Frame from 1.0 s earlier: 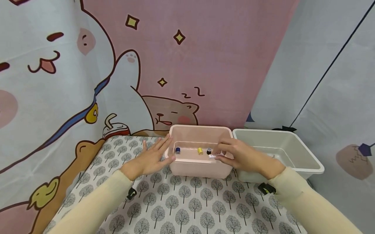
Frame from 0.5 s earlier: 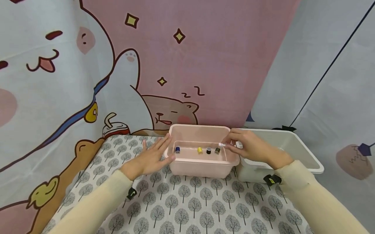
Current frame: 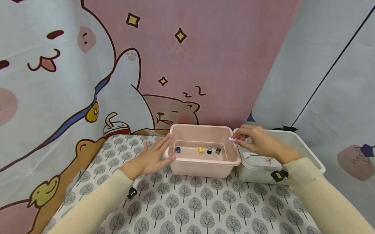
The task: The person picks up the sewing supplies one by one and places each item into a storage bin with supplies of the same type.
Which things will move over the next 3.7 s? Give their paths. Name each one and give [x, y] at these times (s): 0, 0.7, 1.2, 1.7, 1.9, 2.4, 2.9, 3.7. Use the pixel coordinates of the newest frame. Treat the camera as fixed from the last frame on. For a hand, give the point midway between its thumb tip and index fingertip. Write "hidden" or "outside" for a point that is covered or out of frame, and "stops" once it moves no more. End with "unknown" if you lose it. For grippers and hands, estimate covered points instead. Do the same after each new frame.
small pink-white sewing clip: [232, 139] [245, 135] [253, 138] [258, 139] [259, 139] [252, 159] stops
right hand: [238, 141] [250, 137] [257, 139] [262, 141] [263, 141] [263, 136] [261, 136] [252, 141]

